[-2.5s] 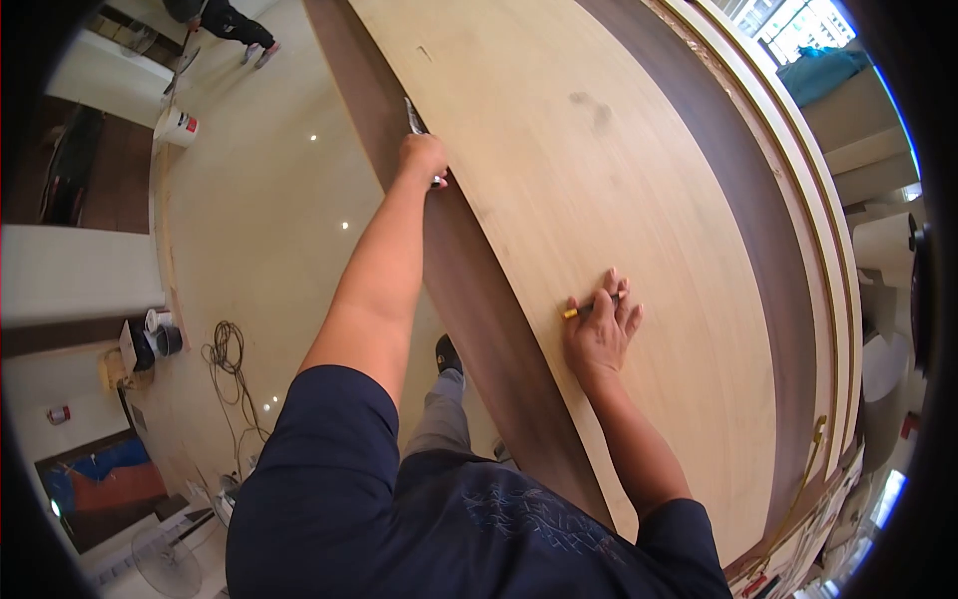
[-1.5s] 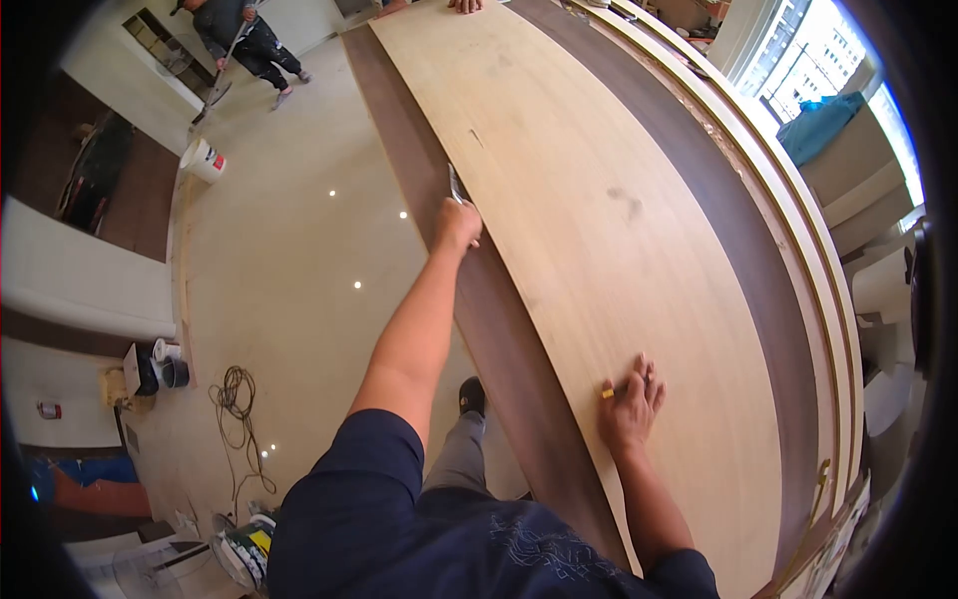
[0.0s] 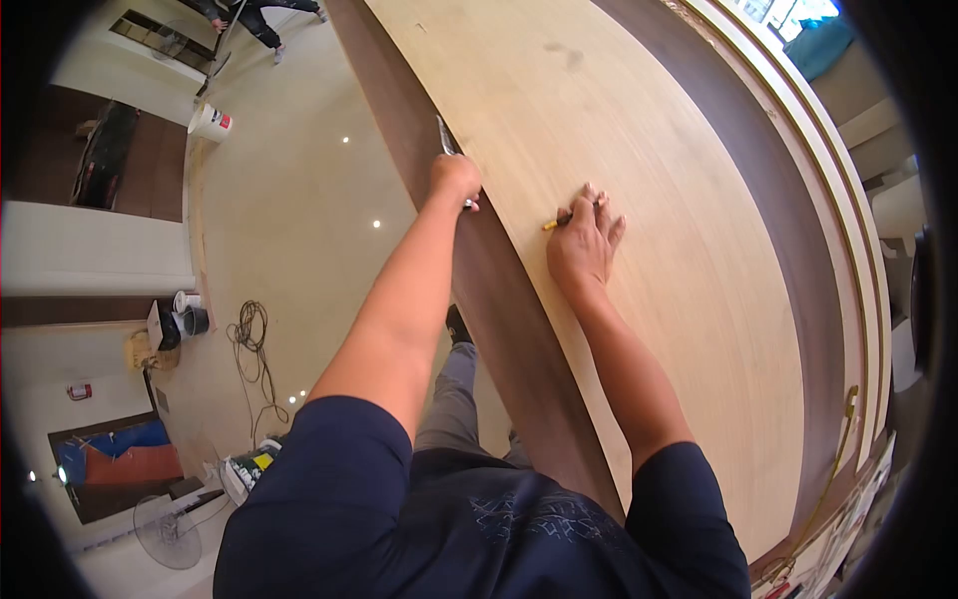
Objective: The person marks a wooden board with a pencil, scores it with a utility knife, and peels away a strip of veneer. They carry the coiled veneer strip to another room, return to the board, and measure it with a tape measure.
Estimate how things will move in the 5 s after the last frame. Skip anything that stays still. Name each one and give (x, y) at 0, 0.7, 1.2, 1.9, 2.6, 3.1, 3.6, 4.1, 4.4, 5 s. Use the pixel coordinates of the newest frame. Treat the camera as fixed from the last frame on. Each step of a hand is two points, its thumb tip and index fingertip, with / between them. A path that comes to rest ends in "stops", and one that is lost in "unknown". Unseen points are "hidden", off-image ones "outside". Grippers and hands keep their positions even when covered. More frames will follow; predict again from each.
silver utility knife: (449, 148) (443, 145) (377, 30) (394, 52) (444, 138) (466, 176) (557, 359) (380, 379) (310, 340) (284, 111)
black and yellow pencil: (566, 219) (566, 220) (570, 230) (568, 228) (586, 318) (646, 466) (649, 467) (652, 465) (663, 444) (601, 148)
left hand: (469, 171)/(476, 181) (449, 153)/(455, 176) (386, 37)/(392, 46) (407, 67)/(411, 69) (468, 157)/(470, 165) (485, 203)/(491, 209) (586, 389)/(577, 399) (387, 395)/(392, 403) (314, 351)/(320, 360) (284, 118)/(287, 128)
right hand: (567, 211)/(579, 199) (565, 215)/(586, 192) (564, 222)/(573, 218) (563, 220)/(572, 214) (586, 302)/(598, 289) (645, 456)/(655, 456) (647, 468)/(656, 461) (648, 459)/(664, 445) (658, 438)/(672, 428) (600, 137)/(613, 131)

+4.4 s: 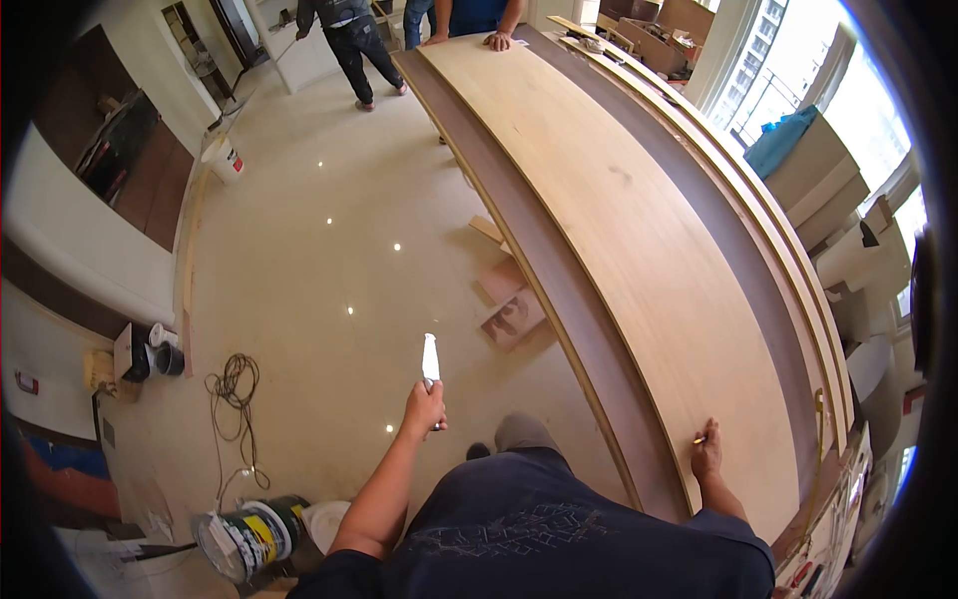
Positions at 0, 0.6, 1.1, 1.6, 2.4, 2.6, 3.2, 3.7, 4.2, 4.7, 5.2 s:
silver utility knife: (431, 371) (404, 162) (413, 68) (416, 55) (415, 49) (415, 48) (416, 51) (417, 51) (419, 54) (433, 66) (451, 92)
black and yellow pencil: (702, 437) (650, 243) (502, 110) stops
left hand: (438, 380)/(437, 392) (407, 168)/(406, 179) (417, 69)/(416, 76) (420, 55)/(420, 62) (421, 53)/(423, 58) (421, 51)/(422, 56) (423, 57)/(423, 61) (424, 58)/(424, 61) (425, 63)/(427, 65) (440, 76)/(443, 79) (457, 95)/(454, 105)
right hand: (699, 432)/(705, 425) (650, 236)/(656, 232) (496, 106)/(509, 105) stops

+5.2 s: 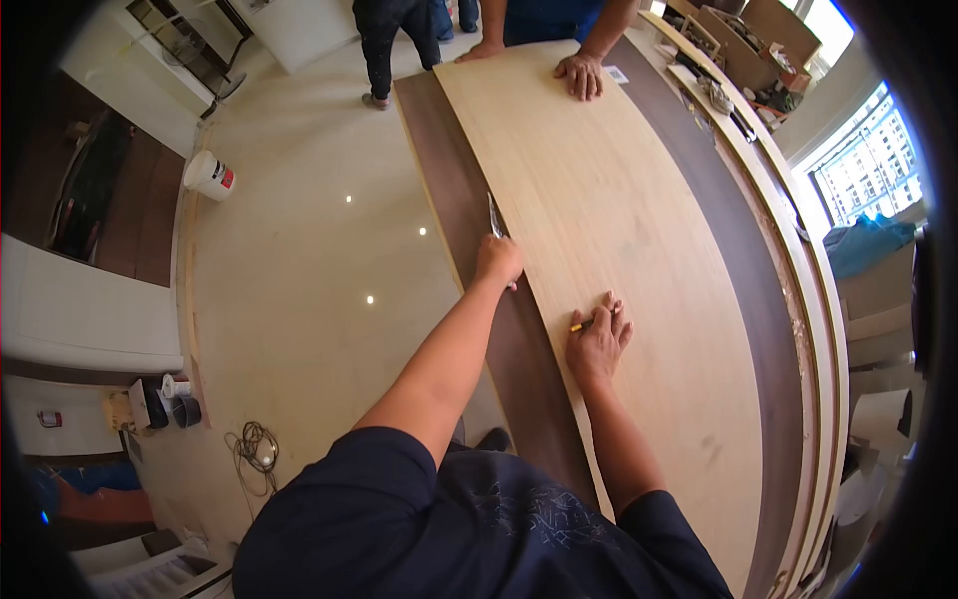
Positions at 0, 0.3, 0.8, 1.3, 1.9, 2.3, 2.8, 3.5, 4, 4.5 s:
silver utility knife: (497, 228) (472, 169) (434, 84) (436, 85) (476, 171) (528, 302) (521, 315) (439, 97) (434, 80) (437, 84)
black and yellow pencil: (588, 322) (588, 326) (588, 328) (588, 328) (592, 330) (613, 334) (604, 329) (598, 338) stops
left hand: (509, 243)/(502, 257) (482, 177)/(478, 194) (445, 96)/(449, 105) (447, 103)/(449, 109) (490, 191)/(495, 200) (544, 316)/(543, 332) (529, 329)/(520, 337) (446, 104)/(445, 115) (443, 91)/(443, 100) (447, 102)/(449, 105)
right hand: (580, 316)/(593, 317) (579, 315)/(594, 317) (578, 316)/(592, 319) (579, 317)/(592, 318) (589, 317)/(596, 317) (607, 321)/(609, 324) (600, 322)/(616, 305) (589, 332)/(602, 321) stops

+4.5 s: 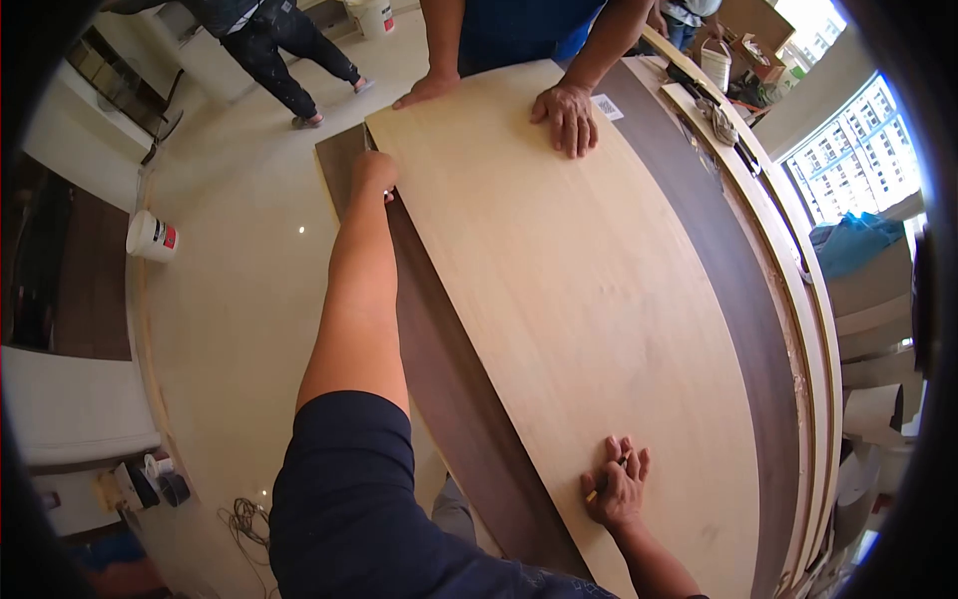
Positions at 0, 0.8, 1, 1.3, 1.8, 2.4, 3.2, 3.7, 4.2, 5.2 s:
silver utility knife: (371, 147) (483, 389) (474, 362) (484, 392) (547, 503) outside outside stops
black and yellow pencil: (603, 485) (603, 486) (623, 579) outside outside outside outside outside outside outside
long brown veneer strip: (524, 532) (524, 532) (524, 532) (524, 532) (524, 532) (524, 532) (524, 532) (524, 532) (568, 526) (588, 578)
left hand: (387, 172)/(391, 175) (498, 410)/(501, 412) (493, 391)/(491, 395) (503, 412)/(504, 416) (560, 507)/(564, 511) outside outside outside stops
right hand: (588, 477)/(607, 471) (599, 490)/(615, 468) (625, 572)/(639, 555) outside outside outside outside outside outside outside

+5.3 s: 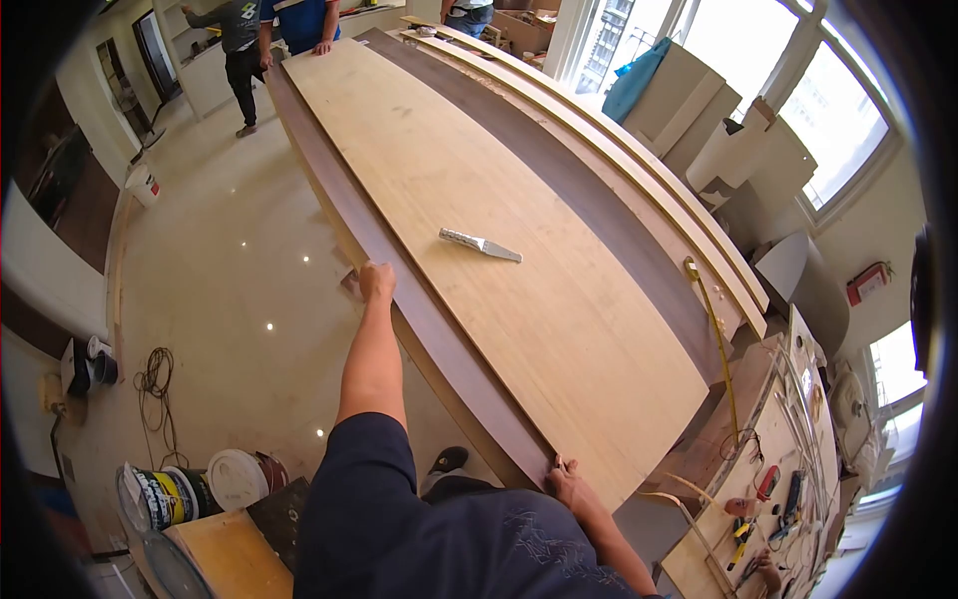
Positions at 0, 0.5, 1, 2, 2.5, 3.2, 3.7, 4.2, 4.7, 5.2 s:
black and yellow pencil: (558, 467) (557, 466) (555, 484) (563, 477) (562, 478) (353, 238) (338, 166) (338, 159) stops
long brown veneer strip: (356, 217) (355, 218) (376, 256) (372, 247) (356, 224) (339, 178) (339, 178) (329, 175) stops
left hand: (383, 265)/(378, 270) (385, 267)/(377, 272) (428, 337)/(431, 342) (433, 316)/(428, 324) (419, 327)/(407, 335) (316, 320)/(318, 322) (284, 200)/(288, 191) (288, 140)/(317, 119) (302, 122)/(319, 120) (303, 110)/(308, 116)
right hand: (542, 494)/(551, 476) (544, 499)/(553, 479) (536, 501)/(558, 473) (554, 493)/(565, 470) (536, 497)/(567, 458) (330, 256)/(361, 217) (314, 189)/(339, 165) (317, 177)/(338, 163) (324, 163)/(340, 158) (332, 157)/(338, 151)

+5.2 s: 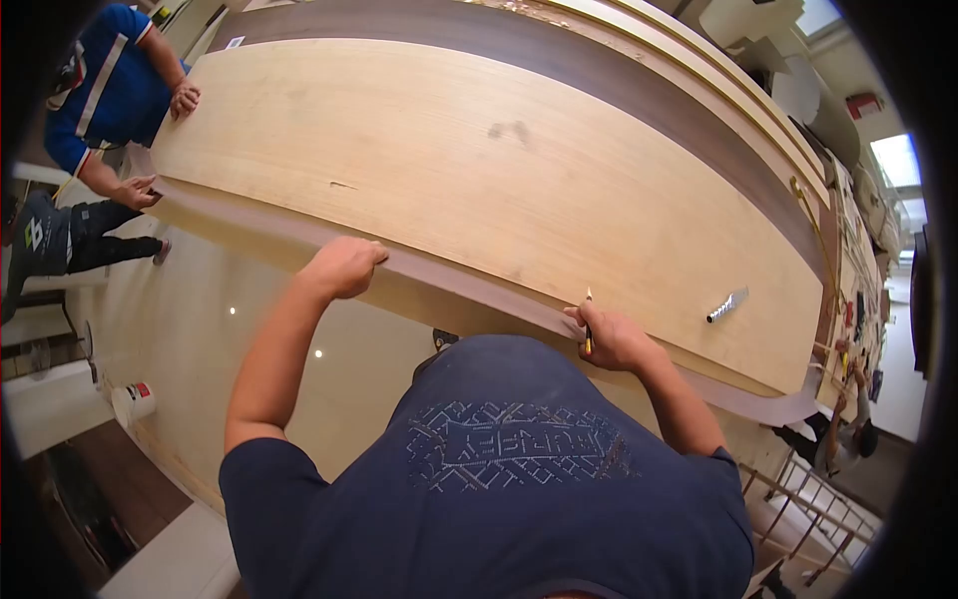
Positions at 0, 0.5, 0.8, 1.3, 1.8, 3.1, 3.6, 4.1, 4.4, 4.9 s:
black and yellow pencil: (588, 325) (650, 383) (719, 422) hidden hidden hidden (872, 156) hidden hidden (835, 241)
long brown veneer strip: (464, 285) (454, 301) (481, 293) (472, 281) (447, 289) (556, 296) (654, 364) (703, 365) (705, 354) (686, 331)
left hand: (364, 261)/(377, 259) (349, 288)/(366, 281) (358, 276)/(368, 269) (367, 277)/(375, 272) (337, 320)/(309, 279) (310, 201)/(321, 203) (485, 238)/(493, 243) (436, 187)/(392, 157) (419, 135)/(427, 158) (378, 230)/(393, 245)
right hand: (588, 342)/(584, 324) (639, 385)/(645, 365) (711, 403)/(734, 417) (710, 397)/(706, 399) (767, 392)/(767, 390) (852, 247)/(857, 248) (873, 146)/(881, 146) unknown

